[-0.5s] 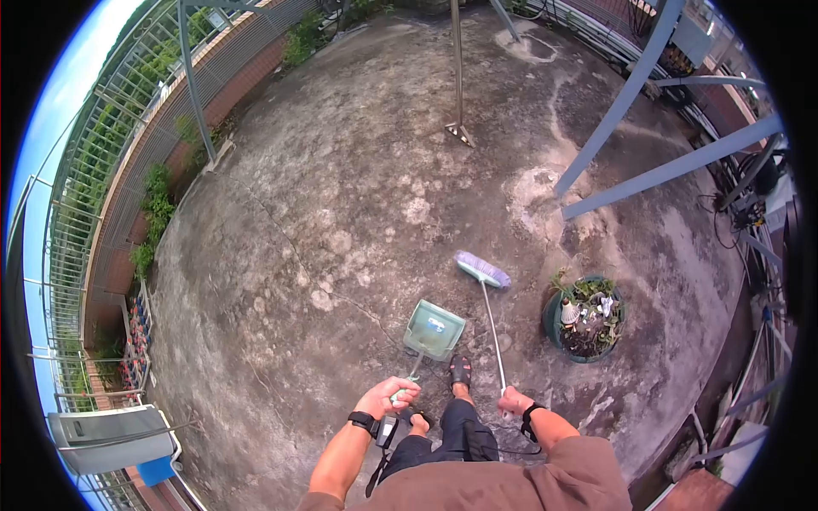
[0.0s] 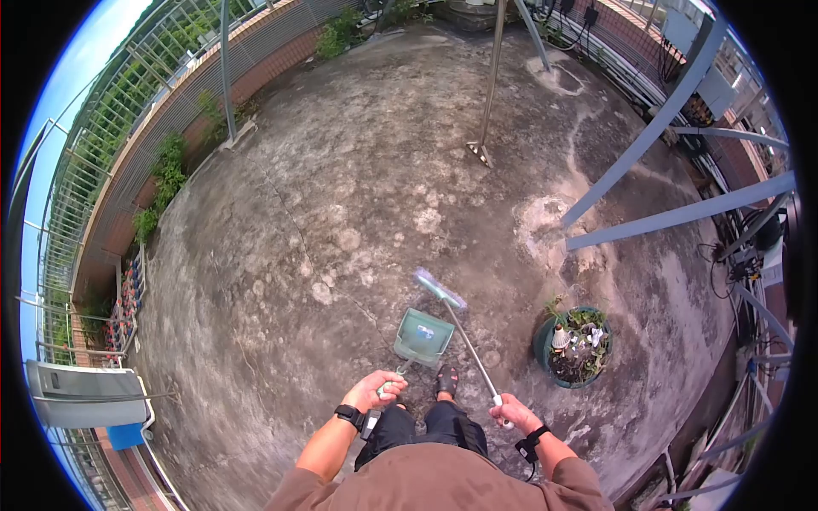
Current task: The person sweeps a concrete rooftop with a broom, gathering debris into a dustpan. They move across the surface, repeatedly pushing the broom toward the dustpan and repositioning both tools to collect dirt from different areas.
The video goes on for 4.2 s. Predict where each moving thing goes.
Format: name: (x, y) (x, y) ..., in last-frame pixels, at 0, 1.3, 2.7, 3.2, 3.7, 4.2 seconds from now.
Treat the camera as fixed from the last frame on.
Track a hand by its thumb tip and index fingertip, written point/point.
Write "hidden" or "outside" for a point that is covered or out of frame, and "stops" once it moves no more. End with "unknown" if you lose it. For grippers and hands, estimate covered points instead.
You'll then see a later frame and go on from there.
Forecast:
broom with purple bristles: (441, 290) (393, 191) (311, 195) (300, 290) (256, 208) (273, 196)
green long-handled dustpan: (423, 337) (346, 277) (287, 285) (264, 306) (250, 276) (244, 265)
left hand: (401, 379)/(404, 383) (341, 317)/(341, 322) (307, 308)/(304, 315) (286, 312)/(284, 319) (263, 305)/(263, 309) (253, 291)/(257, 291)
right hand: (492, 412)/(496, 411) (450, 283)/(454, 284) (376, 236)/(378, 234) (392, 311)/(398, 308) (320, 211)/(323, 209) (335, 232)/(337, 226)

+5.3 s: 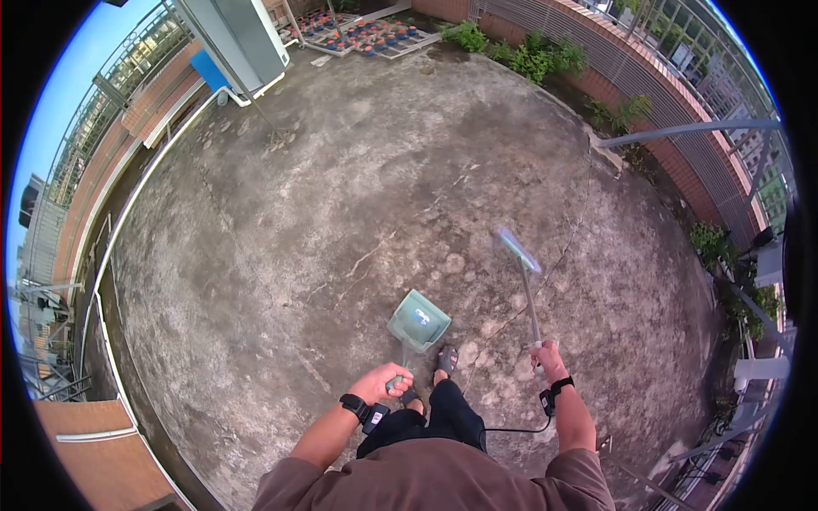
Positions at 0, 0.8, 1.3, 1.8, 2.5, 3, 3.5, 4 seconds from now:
broom with purple bristles: (519, 252) (428, 284) (383, 255) (433, 159) (340, 217) (377, 162) (325, 206) (357, 148)
green long-handled dustpan: (419, 321) (395, 288) (321, 265) (326, 205) (297, 185) (285, 176) (279, 171) (287, 153)
left hand: (411, 375)/(406, 378) (395, 328)/(387, 328) (319, 297)/(312, 299) (298, 249)/(293, 250) (283, 209)/(276, 208) (270, 202)/(265, 201) (266, 193)/(261, 192) (271, 176)/(265, 176)
right hand: (532, 350)/(534, 351) (451, 415)/(457, 416) (411, 377)/(415, 380) (434, 246)/(435, 249) (335, 329)/(342, 330) (359, 251)/(365, 254) (305, 308)/(317, 309) (348, 229)/(353, 231)

